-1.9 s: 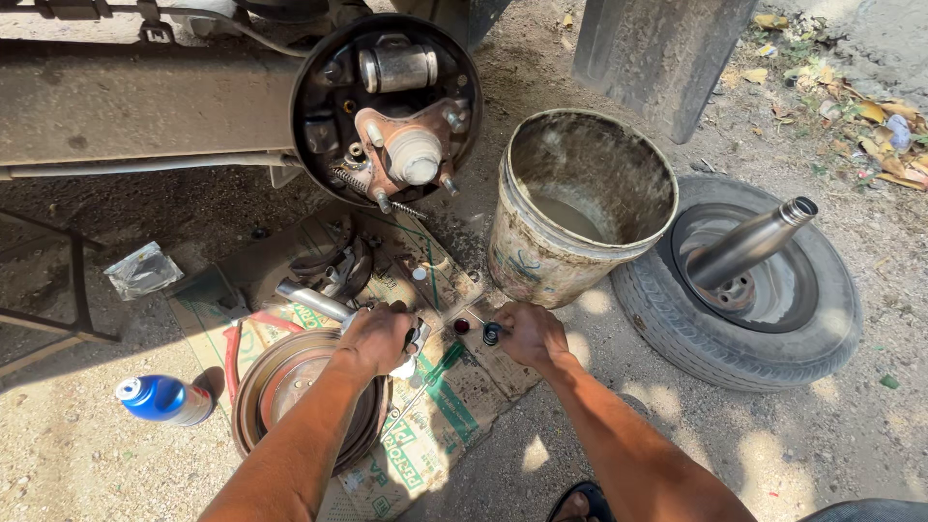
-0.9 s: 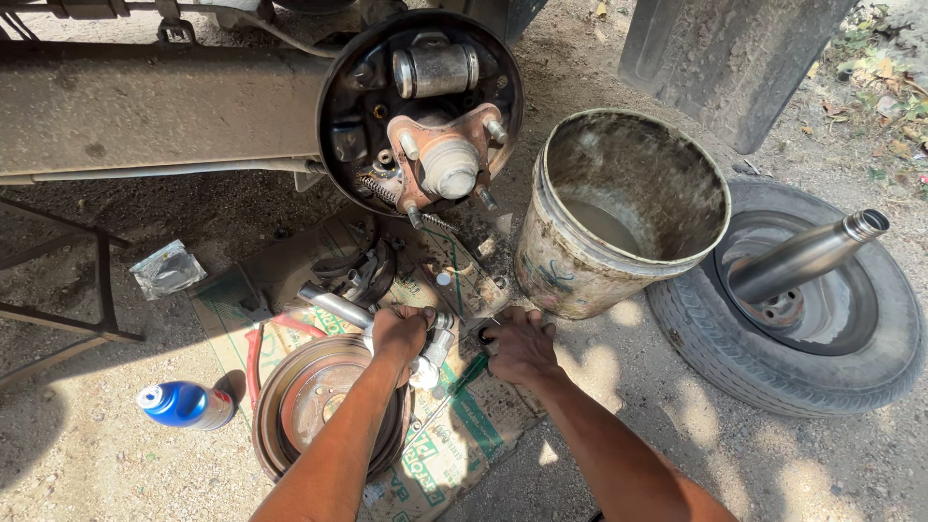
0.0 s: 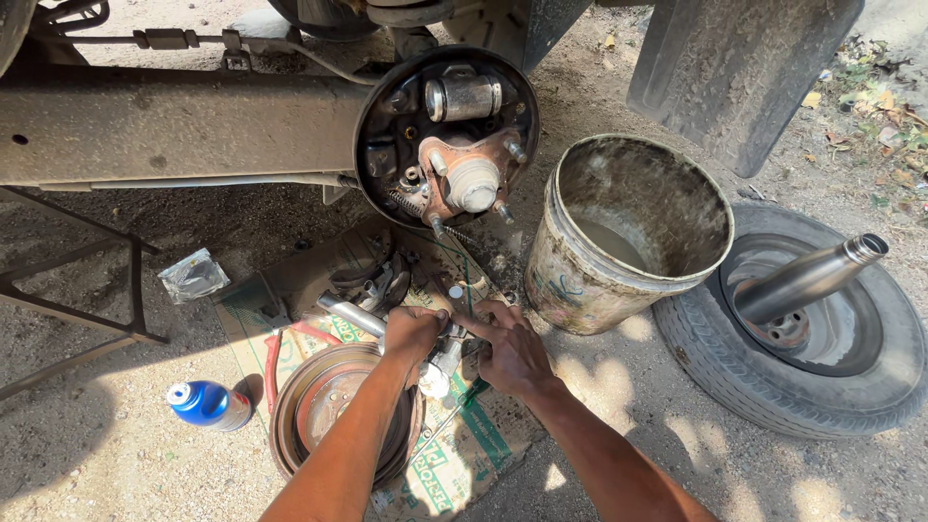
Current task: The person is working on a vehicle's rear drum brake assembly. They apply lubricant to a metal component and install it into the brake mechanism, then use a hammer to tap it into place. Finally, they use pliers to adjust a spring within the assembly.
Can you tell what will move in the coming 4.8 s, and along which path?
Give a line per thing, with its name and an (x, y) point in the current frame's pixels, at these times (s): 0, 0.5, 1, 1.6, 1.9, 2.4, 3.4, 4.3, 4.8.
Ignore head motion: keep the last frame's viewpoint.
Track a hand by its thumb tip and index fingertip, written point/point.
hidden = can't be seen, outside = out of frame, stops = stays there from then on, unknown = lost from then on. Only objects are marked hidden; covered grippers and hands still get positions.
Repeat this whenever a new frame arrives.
metal brake piston with black rubber boot: (448, 326) (462, 329) (436, 306) (440, 320) (440, 322) (439, 320) (420, 306) (416, 294) (430, 305)
left hand: (445, 313)/(442, 334) (454, 319)/(456, 325) (422, 291)/(420, 308) (427, 303)/(423, 319) (429, 302)/(424, 324) (427, 300)/(425, 319) (407, 297)/(409, 307) (397, 288)/(400, 292) (416, 300)/(421, 306)
right hand: (493, 357)/(458, 320) (481, 364)/(476, 325) (496, 373)/(482, 340) (512, 372)/(502, 361) (491, 336)/(473, 319) (478, 348)/(446, 310) (457, 360)/(434, 301) (484, 365)/(470, 324) (509, 371)/(494, 354)

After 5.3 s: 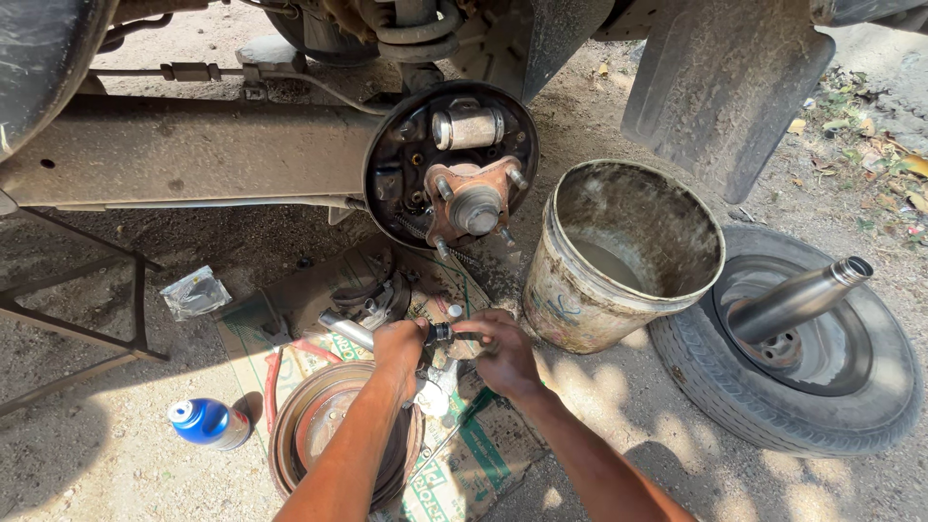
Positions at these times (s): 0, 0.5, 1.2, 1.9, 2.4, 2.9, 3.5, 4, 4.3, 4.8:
metal brake piston with black rubber boot: (439, 332) (440, 340) (412, 322) (415, 319) (429, 323) (450, 326) (400, 128) (390, 109) (392, 97) (394, 90)
left hand: (422, 319)/(423, 335) (426, 324)/(427, 330) (393, 313)/(400, 326) (399, 313)/(403, 320) (411, 313)/(414, 320) (429, 301)/(425, 317) (367, 97)/(354, 143) (354, 87)/(358, 125) (369, 57)/(361, 104) (370, 53)/(348, 111)
right hand: (483, 355)/(456, 330) (450, 359)/(440, 325) (461, 377)/(425, 325) (498, 385)/(487, 363) (502, 396)/(495, 370) (535, 305)/(537, 271) (512, 197)/(477, 153) (517, 200)/(498, 150) (522, 200)/(493, 149) (510, 191)/(485, 143)

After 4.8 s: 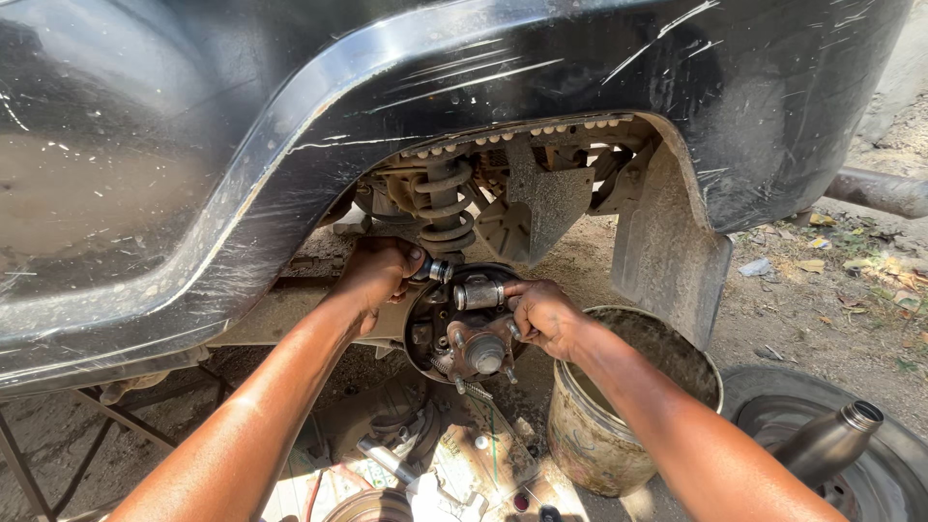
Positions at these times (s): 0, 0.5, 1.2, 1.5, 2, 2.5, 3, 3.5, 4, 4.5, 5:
metal brake piston with black rubber boot: (436, 270) (440, 273) (436, 385) (431, 441) (426, 440) (436, 445) (515, 289) (508, 293) (502, 298) (505, 297) (509, 292)
crumpled white rag: (438, 502) (438, 502) (438, 502) (435, 495) (434, 499) outside stops
left hand: (423, 249)/(407, 284) (421, 254)/(414, 282) (423, 363)/(430, 372) (422, 424)/(421, 427) (416, 420)/(415, 423) (430, 420)/(444, 428) (492, 266)/(489, 244) (507, 316)/(510, 274) (504, 322)/(510, 273) (492, 303)/(520, 279) (491, 283)/(505, 285)
right hand: (516, 328)/(499, 293) (544, 342)/(517, 297) (546, 403)/(534, 388) (463, 502)/(434, 472) (429, 478)/(443, 471) (491, 462)/(474, 440) (524, 285)/(532, 295) (514, 283)/(514, 288) (513, 302)/(511, 299) stops

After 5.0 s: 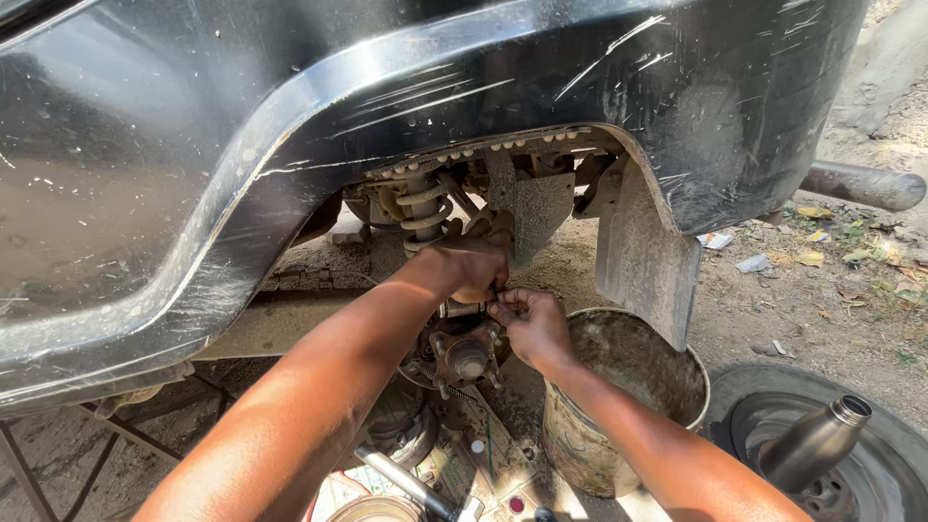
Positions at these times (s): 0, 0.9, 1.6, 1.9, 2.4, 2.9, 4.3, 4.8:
metal brake piston with black rubber boot: (493, 299) (479, 301) (479, 299) (483, 295) (484, 304) (488, 303) (477, 286) (477, 286)
metal brake piston with black rubber boot: (544, 515) (544, 515) (544, 515) (544, 515) (544, 515) (544, 515) (544, 515) (526, 476)
crumpled white rag: outside outside outside outside outside outside outside (388, 520)
left hand: (473, 290)/(488, 292) (487, 316)/(484, 294) (477, 316)/(464, 291) (460, 326)/(461, 306) (469, 328)/(467, 306) (442, 313)/(429, 295) outside/(396, 516) (419, 477)/(420, 468)
right hand: (494, 312)/(495, 307) (492, 317)/(488, 313) (488, 299)/(485, 313) (486, 295)/(485, 320) (478, 290)/(476, 319) (481, 283)/(479, 297) (520, 463)/(517, 460) (516, 477)/(516, 457)

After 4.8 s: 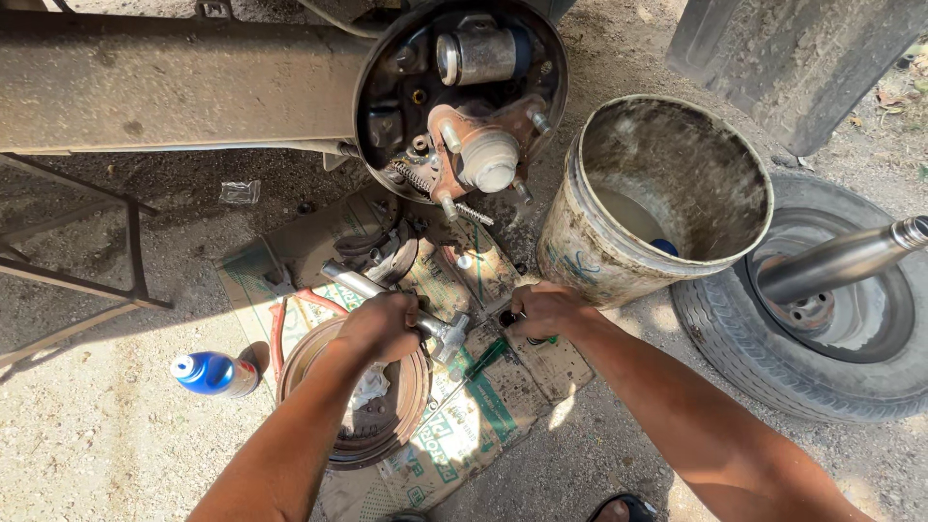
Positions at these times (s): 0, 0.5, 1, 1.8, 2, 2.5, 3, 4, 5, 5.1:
metal brake piston with black rubber boot: (532, 332) (487, 325) (455, 305) (412, 283) (419, 282) (394, 279) (320, 299) (424, 284) (418, 294) (419, 297)
left hand: (405, 335)/(406, 324) (455, 309)/(465, 290) (450, 297)/(436, 298) (402, 280)/(403, 294) (410, 275)/(408, 295) (383, 274)/(382, 292) (302, 299)/(304, 315) (415, 276)/(412, 296) (404, 289)/(405, 307) (404, 291)/(403, 308)
right hand: (520, 333)/(518, 310) (499, 318)/(488, 276) (460, 287)/(457, 279) (541, 322)/(517, 310) (527, 333)/(516, 324) (469, 344)/(461, 323) (378, 377)/(375, 370) (537, 337)/(508, 319) (454, 319)/(417, 294) (461, 323)/(420, 297)

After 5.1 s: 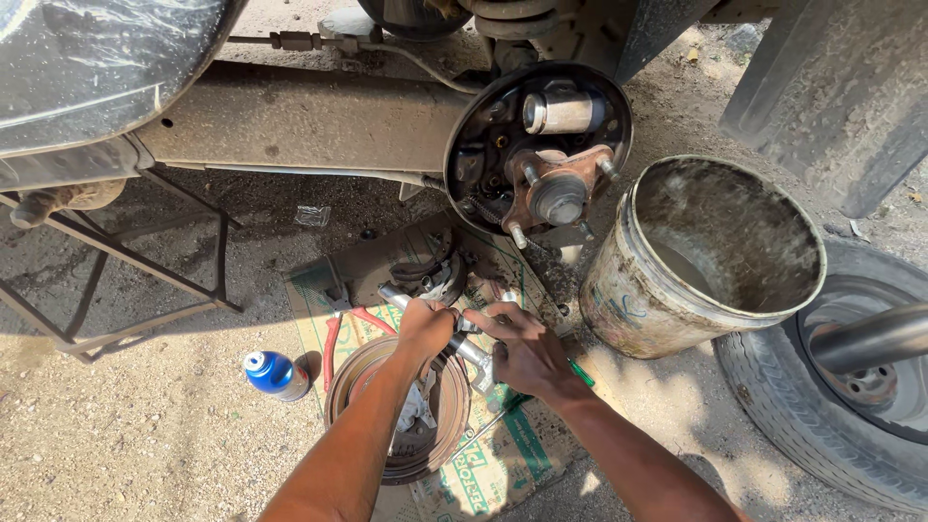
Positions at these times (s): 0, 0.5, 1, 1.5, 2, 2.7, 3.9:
metal brake piston with black rubber boot: (463, 320) (468, 313) (445, 300) (440, 305) (437, 307) (457, 309) (442, 286)
left hand: (452, 313)/(450, 329) (456, 301)/(449, 312) (434, 294)/(429, 306) (430, 299)/(428, 306) (429, 301)/(429, 310) (441, 295)/(435, 303) (423, 280)/(420, 293)
right hand: (504, 346)/(469, 317) (491, 348)/(476, 296) (555, 356)/(547, 345) (564, 365)/(546, 349) (498, 340)/(448, 301) (471, 340)/(460, 295) (480, 343)/(468, 292)

